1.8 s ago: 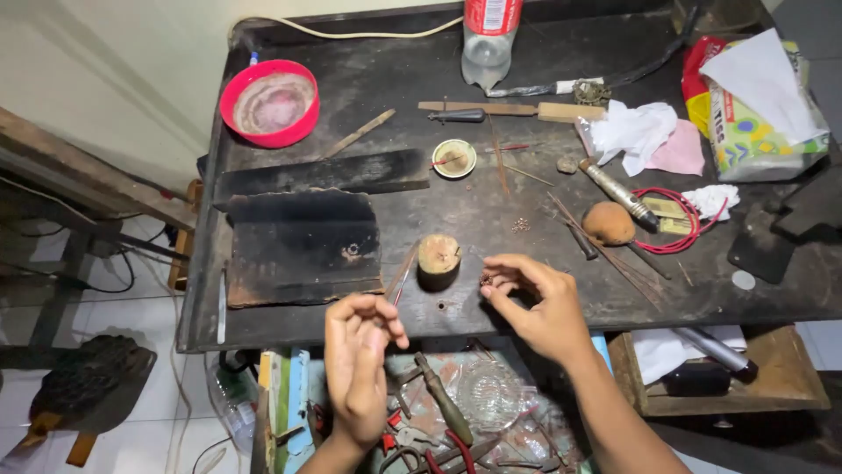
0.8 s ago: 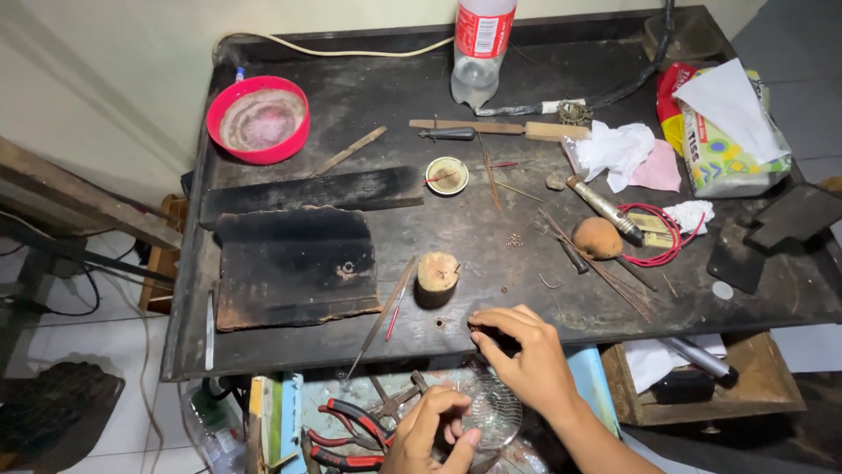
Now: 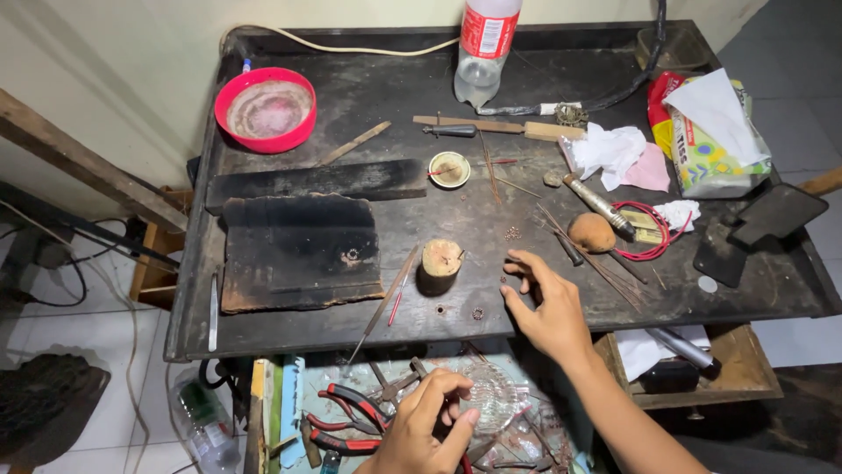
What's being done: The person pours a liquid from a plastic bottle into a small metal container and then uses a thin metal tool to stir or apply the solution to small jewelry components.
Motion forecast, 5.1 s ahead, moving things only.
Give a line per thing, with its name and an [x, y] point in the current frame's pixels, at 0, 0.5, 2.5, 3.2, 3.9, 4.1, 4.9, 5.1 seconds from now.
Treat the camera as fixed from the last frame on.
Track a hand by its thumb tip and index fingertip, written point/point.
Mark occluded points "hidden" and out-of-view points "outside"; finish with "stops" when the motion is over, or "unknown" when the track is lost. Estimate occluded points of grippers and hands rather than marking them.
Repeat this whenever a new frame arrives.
clear plastic Coca-Cola bottle: [487, 37] [487, 37] [569, 63] [546, 113] [527, 87] [530, 89] [542, 68] [544, 66]
left hand: [472, 410]/[470, 392] [476, 414]/[476, 399] [464, 398]/[451, 419] [477, 423]/[440, 413] [460, 425]/[438, 414] stops
right hand: [507, 290]/[511, 255] [495, 312]/[491, 281] [551, 112]/[566, 31] [577, 117]/[518, 92] [530, 94]/[480, 82] [534, 94]/[481, 85] [547, 63]/[498, 62] [546, 59]/[507, 62]

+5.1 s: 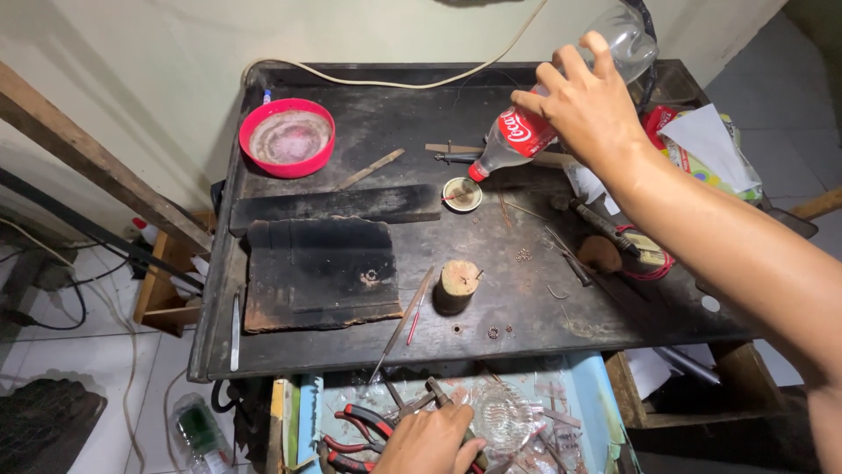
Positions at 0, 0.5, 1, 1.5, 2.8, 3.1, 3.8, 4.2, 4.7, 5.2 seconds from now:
clear plastic Coca-Cola bottle: [558, 101] [573, 94] [575, 87] [580, 90] [580, 114] [576, 120] [579, 122] [582, 120] [575, 130] [573, 134]
right hand: [558, 95]/[522, 97] [566, 87]/[534, 86] [567, 82]/[542, 81] [571, 79]/[551, 82] [577, 106]/[562, 101] [573, 108]/[562, 108] [578, 112]/[565, 111] [584, 111]/[569, 110] [571, 119]/[558, 117] [572, 128]/[557, 121]

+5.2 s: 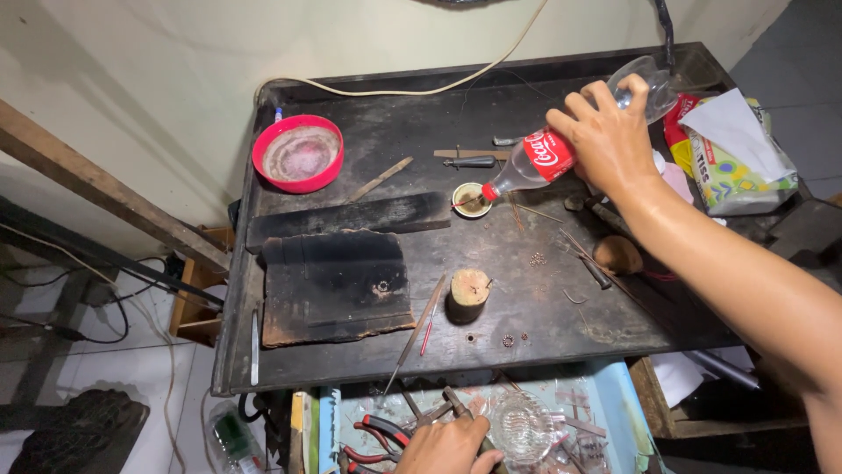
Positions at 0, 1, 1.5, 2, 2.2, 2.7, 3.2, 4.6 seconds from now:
clear plastic Coca-Cola bottle: [581, 133] [554, 72] [488, 68] [488, 78] [488, 78] [488, 78] [488, 78] hidden
small round metal cup: [471, 200] [471, 200] [471, 200] [471, 200] [471, 200] [483, 199] [534, 325] [498, 380]
short thin wire with red sleeve: [462, 204] [462, 204] [462, 204] [462, 204] [462, 204] [472, 200] [519, 326] [473, 386]
right hand: [579, 127]/[562, 122] [526, 100]/[570, 43] [456, 91]/[504, 55] [476, 183]/[493, 142] [470, 230]/[480, 167] [474, 219]/[489, 169] [522, 355]/[546, 286] [488, 410]/[511, 343]

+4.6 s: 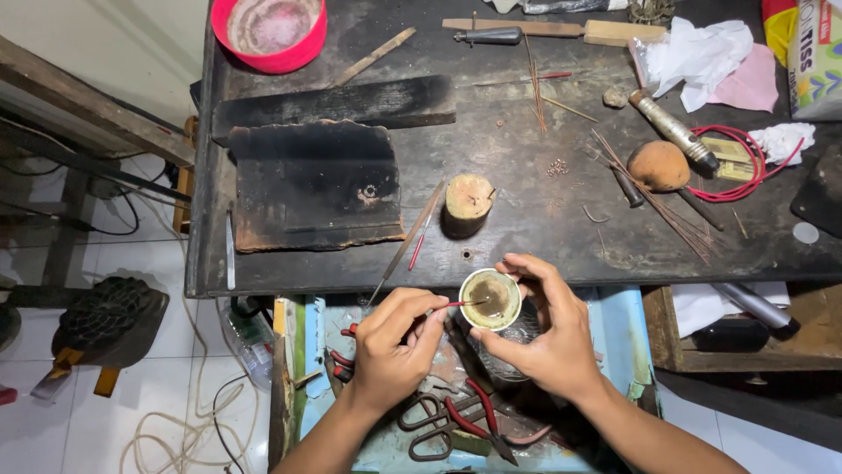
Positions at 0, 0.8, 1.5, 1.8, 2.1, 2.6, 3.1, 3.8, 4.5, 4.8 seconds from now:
small round metal cup: [489, 299] [490, 298] [524, 278] [519, 278] [522, 275] [529, 272] [516, 285] [500, 304] [492, 322] [489, 325]
short thin wire with red sleeve: [460, 304] [455, 296] [428, 264] stops
pliers with dark red handles: [483, 423] [483, 423] [483, 423] [492, 431] [494, 433] [402, 318] [391, 308] [422, 330] [439, 339] [453, 351]
left hand: [441, 311]/[445, 303] [431, 303]/[437, 298] [448, 309]/[452, 302] [486, 418]/[488, 419] [501, 427]/[494, 430] [393, 312]/[406, 317] [405, 297]/[395, 292] [451, 331]/[450, 315] [465, 333]/[465, 319] [476, 347]/[481, 337]
right hand: [473, 331]/[508, 260] [476, 330]/[508, 261] [505, 309]/[544, 246] [498, 310]/[538, 246] [500, 306]/[538, 244] [507, 304]/[545, 242] [497, 314]/[528, 254] [477, 333]/[496, 264] [472, 351]/[485, 288] [482, 355]/[483, 292]

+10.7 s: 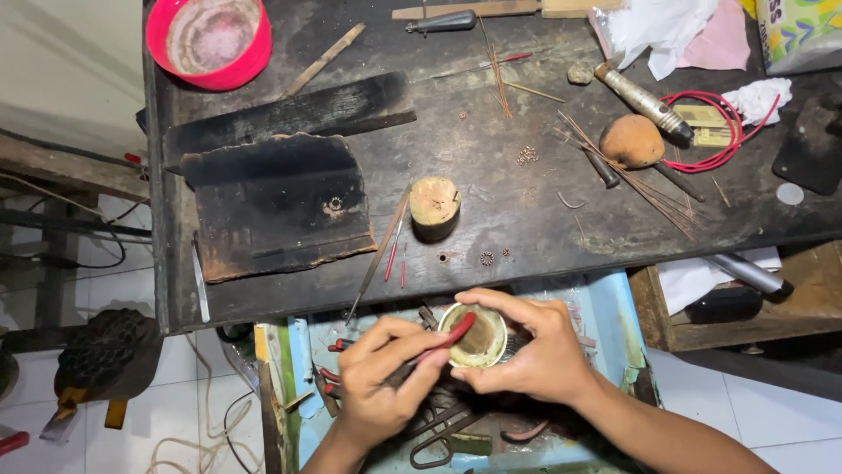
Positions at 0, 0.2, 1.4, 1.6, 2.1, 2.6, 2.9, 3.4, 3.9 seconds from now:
left hand: [444, 351]/[444, 330] [436, 353]/[439, 338] [439, 349]/[442, 334] [442, 364]/[450, 351] [454, 366]/[462, 350] [442, 357]/[450, 339] [441, 360]/[449, 344] [436, 355]/[443, 335] [429, 351]/[432, 339]

